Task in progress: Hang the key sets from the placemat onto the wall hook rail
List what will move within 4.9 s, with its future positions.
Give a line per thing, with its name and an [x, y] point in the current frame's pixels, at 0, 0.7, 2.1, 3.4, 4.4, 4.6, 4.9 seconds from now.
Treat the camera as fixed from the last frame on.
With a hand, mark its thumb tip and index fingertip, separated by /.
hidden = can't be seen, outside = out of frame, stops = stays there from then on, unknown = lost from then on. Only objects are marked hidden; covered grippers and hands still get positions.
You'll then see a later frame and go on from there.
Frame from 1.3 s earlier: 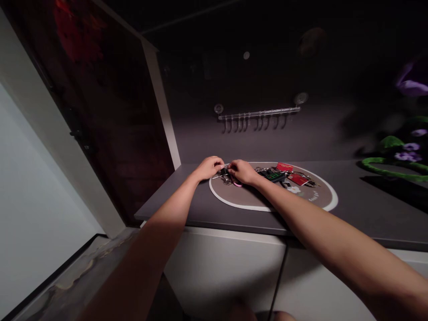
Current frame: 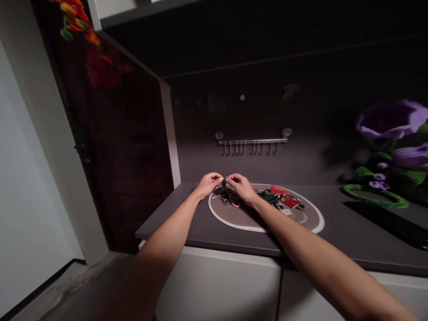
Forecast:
small black-headed key set: [224, 183] [225, 156] stops
small black-headed key set: [225, 197] [225, 197] [225, 197] [225, 197] [226, 191] stops
left hand: [225, 179]/[223, 179] [219, 181]/[218, 187] [219, 182]/[219, 187] [222, 193]/[226, 194] [225, 184]/[225, 184] [226, 180]/[225, 182] [226, 180]/[224, 181]
right hand: [227, 178]/[227, 181] [228, 152]/[229, 154] [227, 157]/[227, 156] [231, 189]/[229, 189] [229, 190]/[227, 189] [228, 190]/[227, 187] [229, 185]/[228, 184]

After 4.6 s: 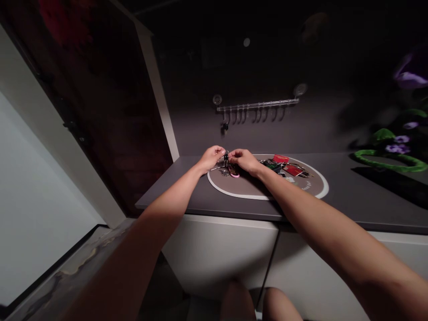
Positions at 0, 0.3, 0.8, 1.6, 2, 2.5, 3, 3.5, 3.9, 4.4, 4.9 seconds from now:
small black-headed key set: [226, 158] [226, 158] [227, 158] [235, 139] [233, 126] stops
left hand: [226, 151]/[225, 153] [227, 150]/[225, 152] [228, 150]/[225, 151] [224, 150]/[225, 156] [225, 155]/[226, 160] [225, 156]/[226, 160] [224, 155]/[225, 159] [223, 155]/[224, 159] [224, 159]/[225, 161] [225, 168]/[227, 165] [224, 162]/[225, 165]
right hand: [228, 160]/[228, 158] [230, 155]/[229, 154] [229, 154]/[229, 154] [234, 135]/[237, 137] [235, 120]/[235, 120] [234, 118]/[234, 118] [233, 123]/[233, 122] [234, 128]/[235, 126] [235, 140]/[236, 138] [235, 158]/[232, 159] [232, 160]/[230, 160]

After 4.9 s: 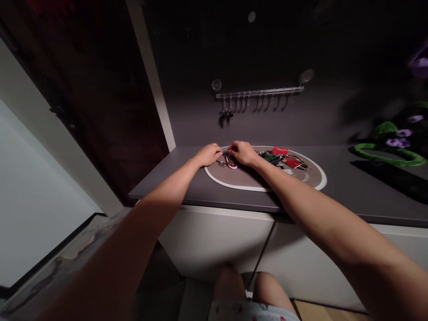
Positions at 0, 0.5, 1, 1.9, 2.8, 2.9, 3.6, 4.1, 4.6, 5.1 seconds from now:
key set with pink loop strap: [231, 163] [230, 159] [229, 157] [228, 153] [238, 135] [239, 130] [238, 117] [238, 121] stops
left hand: [222, 153]/[223, 156] [221, 147]/[221, 152] [225, 141]/[223, 145] [223, 140]/[223, 145] [224, 145]/[224, 151] [224, 145]/[224, 152] [224, 147]/[223, 153] [225, 148]/[224, 155] [226, 151]/[226, 155] [227, 156]/[226, 156]
right hand: [230, 151]/[228, 150] [227, 151]/[227, 151] [225, 149]/[225, 151] [229, 137]/[229, 139] [240, 119]/[242, 124] [242, 114]/[244, 118] [243, 104]/[243, 105] [241, 109]/[241, 110] [240, 116]/[240, 116] [239, 129]/[239, 121]

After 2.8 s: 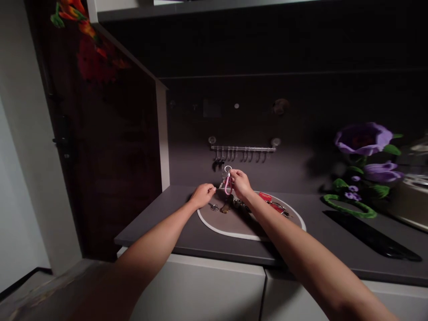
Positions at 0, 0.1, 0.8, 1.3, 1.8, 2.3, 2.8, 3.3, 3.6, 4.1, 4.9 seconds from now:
key set with pink loop strap: [227, 182] [228, 178] [228, 166] [227, 169] stops
small silver key bunch: [214, 207] [214, 207] [214, 207] [214, 207] [214, 207] [214, 207] [214, 207] [216, 208] [217, 204] [215, 199] [223, 194]
left hand: [215, 189]/[215, 194] [215, 189]/[214, 195] [215, 190]/[214, 196] [216, 192]/[214, 198] [217, 194]/[217, 198] [217, 200]/[217, 199] [215, 204]/[216, 204] [215, 207]/[215, 206] [216, 201]/[215, 200] [216, 194]/[215, 193] [220, 193]/[220, 190]
right hand: [229, 169]/[230, 172] [230, 165]/[231, 168] [231, 156]/[231, 157] [230, 159]/[230, 160] [229, 165]/[229, 165] [228, 175]/[228, 169] [223, 195]/[221, 193] [220, 203]/[218, 203] [219, 204]/[217, 206] [215, 198]/[217, 198] [224, 187]/[226, 190]

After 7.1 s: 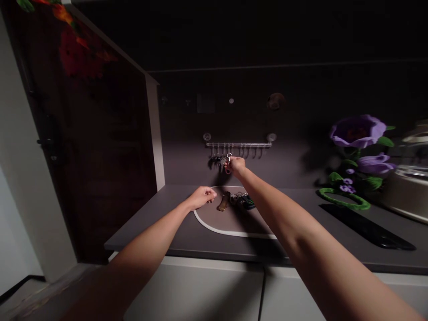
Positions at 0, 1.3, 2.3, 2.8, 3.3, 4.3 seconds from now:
left hand: [218, 195]/[216, 197] [226, 191]/[225, 193] [228, 192]/[225, 193] [229, 186]/[228, 186] stops
right hand: [228, 158]/[227, 158] [236, 186]/[235, 184] [234, 190]/[231, 189] [233, 190]/[229, 188] [231, 187]/[230, 188] [233, 179]/[233, 181]

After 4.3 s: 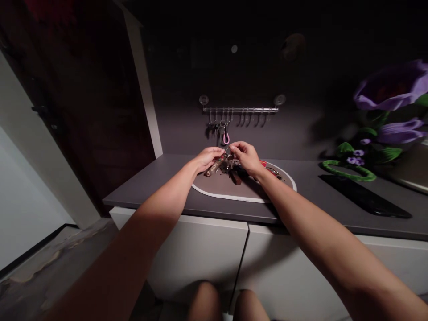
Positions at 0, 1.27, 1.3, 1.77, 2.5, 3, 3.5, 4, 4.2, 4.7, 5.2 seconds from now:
key set with brown fob: [216, 166] [223, 158] [224, 158] [229, 137] stops
left hand: [225, 152]/[225, 153] [226, 144]/[225, 145] [225, 143]/[225, 145] [222, 147]/[222, 149] [219, 149]/[221, 151] [218, 151]/[218, 153] [217, 156]/[218, 158] [220, 164]/[218, 166] [220, 164]/[218, 167] [222, 162]/[221, 163] [224, 156]/[223, 156]
right hand: [230, 146]/[230, 148] [233, 141]/[234, 144] [234, 140]/[235, 143] [237, 121]/[238, 122] [237, 122]/[237, 122] [235, 124]/[235, 124] [235, 131]/[238, 128] [230, 157]/[227, 157] [228, 162]/[224, 162] stops

